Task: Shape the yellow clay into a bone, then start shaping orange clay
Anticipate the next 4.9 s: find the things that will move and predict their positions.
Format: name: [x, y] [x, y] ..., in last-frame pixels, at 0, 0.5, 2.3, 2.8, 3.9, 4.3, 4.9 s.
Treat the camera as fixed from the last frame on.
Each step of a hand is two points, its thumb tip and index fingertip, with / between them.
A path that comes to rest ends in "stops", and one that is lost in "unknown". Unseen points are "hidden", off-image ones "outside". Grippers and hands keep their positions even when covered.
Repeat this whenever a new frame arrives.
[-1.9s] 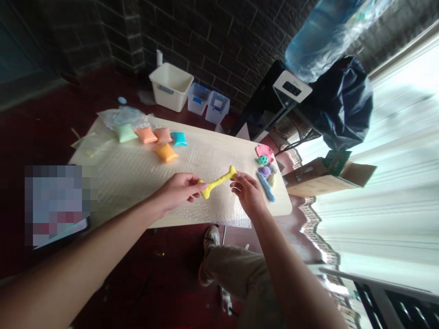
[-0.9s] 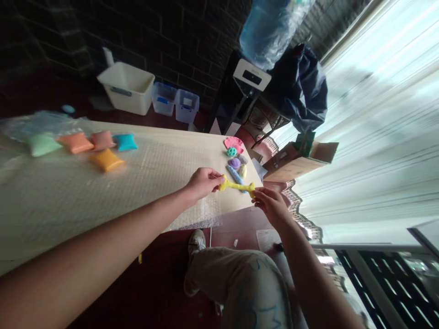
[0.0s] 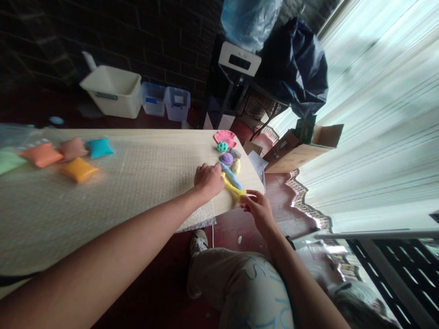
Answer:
orange clay packet: [79, 169] [79, 169] [79, 169] [78, 173] [34, 220] [55, 213] [79, 192]
left hand: [219, 176]/[222, 173] [220, 175]/[222, 172] outside [21, 219]/[46, 229] [25, 202]/[52, 207] [43, 194]/[67, 202] [70, 178]/[91, 184]
right hand: [240, 196]/[245, 193] [240, 196]/[243, 194] outside [75, 182]/[93, 169] [32, 216]/[60, 218] [58, 194]/[64, 215] [81, 182]/[77, 200]

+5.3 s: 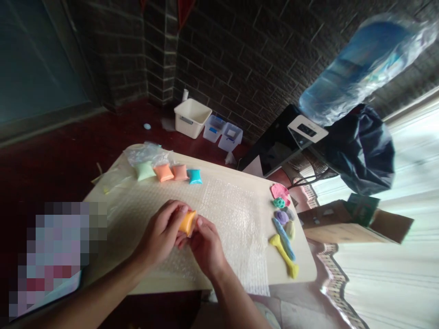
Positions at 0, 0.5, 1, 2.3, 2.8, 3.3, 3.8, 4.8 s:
orange clay packet: [188, 222] [178, 226] [185, 232] [194, 217] [189, 218] [184, 219] [185, 220] [197, 237]
left hand: [189, 207]/[191, 213] [185, 207]/[185, 216] [187, 212]/[185, 218] [189, 223]/[189, 230] [188, 221]/[187, 230] [186, 225]/[184, 233] [189, 224]/[185, 230] [193, 233]/[192, 232]
right hand: [198, 217]/[184, 227] [193, 218]/[183, 232] [187, 230]/[184, 242] [192, 231]/[194, 242] [195, 229]/[193, 241] [191, 231]/[192, 239] [195, 229]/[198, 242] [199, 232]/[200, 249]

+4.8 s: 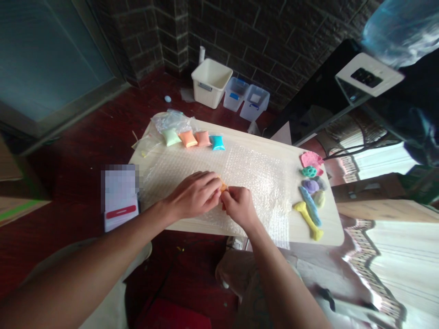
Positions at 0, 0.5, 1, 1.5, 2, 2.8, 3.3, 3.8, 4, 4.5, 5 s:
orange clay packet: [223, 190] [215, 188] [212, 186] [212, 186] [214, 185] [215, 185] [210, 184] [211, 186] [210, 186] [209, 187] [209, 190]
left hand: [218, 191]/[217, 191] [223, 202]/[225, 185] [218, 194]/[219, 180] [221, 195]/[220, 180] [222, 193]/[220, 180] [220, 193]/[220, 181] [223, 189]/[216, 192] [224, 193]/[215, 199] [223, 193]/[209, 199] [222, 191]/[208, 197] [222, 201]/[210, 199]
right hand: [224, 191]/[225, 205] [231, 190]/[230, 200] [220, 189]/[221, 191] [225, 186]/[226, 191] [222, 193]/[224, 194] [223, 186]/[227, 189] [232, 185]/[223, 185] [231, 188]/[220, 185] [231, 191]/[221, 185] [226, 196]/[218, 186] [225, 196]/[217, 188]

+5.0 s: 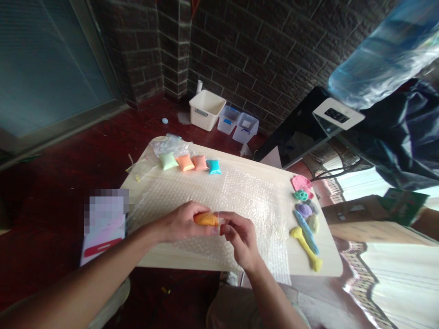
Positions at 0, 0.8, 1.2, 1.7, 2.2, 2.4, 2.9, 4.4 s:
orange clay packet: [206, 219] [210, 216] [209, 211] [208, 213] [210, 213] [210, 214] [209, 217] [204, 216]
left hand: [220, 232]/[207, 229] [221, 220]/[219, 224] [219, 215]/[217, 219] [220, 216]/[213, 224] [221, 217]/[218, 222] [221, 219]/[216, 225] [220, 206]/[212, 214] [216, 205]/[209, 213]
right hand: [223, 226]/[215, 217] [223, 214]/[223, 222] [223, 212]/[224, 217] [223, 211]/[224, 222] [227, 210]/[226, 218] [227, 211]/[227, 219] [232, 211]/[222, 208] [223, 221]/[216, 210]

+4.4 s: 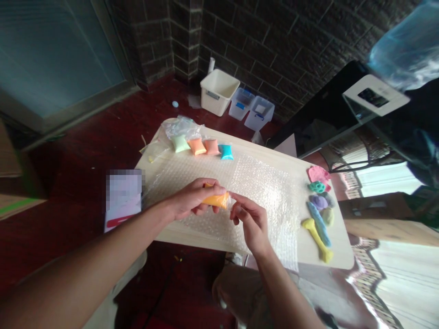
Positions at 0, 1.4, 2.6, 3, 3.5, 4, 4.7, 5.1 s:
left hand: [229, 189]/[221, 196] [229, 183]/[225, 195] [231, 192]/[229, 203] [232, 194]/[224, 210] [232, 192]/[221, 209] [229, 183]/[222, 202] [224, 181]/[217, 201] [234, 202]/[233, 202]
right hand: [235, 206]/[229, 194] [228, 207]/[229, 205] [236, 205]/[228, 199] [235, 206]/[227, 199] [232, 209]/[225, 204] [231, 209]/[224, 196] [229, 209]/[223, 194] [234, 207]/[230, 193]

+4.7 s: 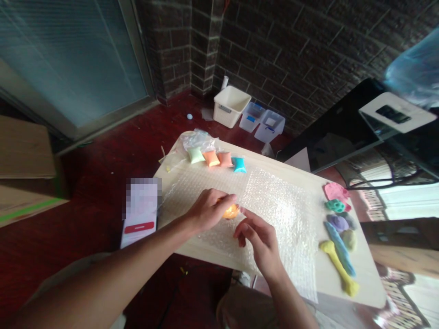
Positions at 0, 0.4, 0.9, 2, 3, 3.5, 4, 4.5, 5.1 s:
orange clay packet: [230, 211] [236, 210] [234, 218] [232, 215] [231, 220] [236, 223] [232, 219] [231, 215] [227, 218]
left hand: [239, 195]/[231, 214] [249, 218]/[247, 217] [247, 233]/[248, 223] [235, 225]/[238, 205] [233, 226]/[228, 222] [238, 227]/[230, 223] [243, 231]/[233, 230] [234, 223]/[230, 222] [228, 221]/[223, 223]
right hand: [244, 224]/[238, 208] [249, 223]/[244, 207] [246, 237]/[238, 217] [237, 233]/[239, 210] [237, 227]/[234, 215] [246, 220]/[244, 221] [241, 226]/[239, 219] [237, 230]/[235, 214] [230, 245]/[227, 217]

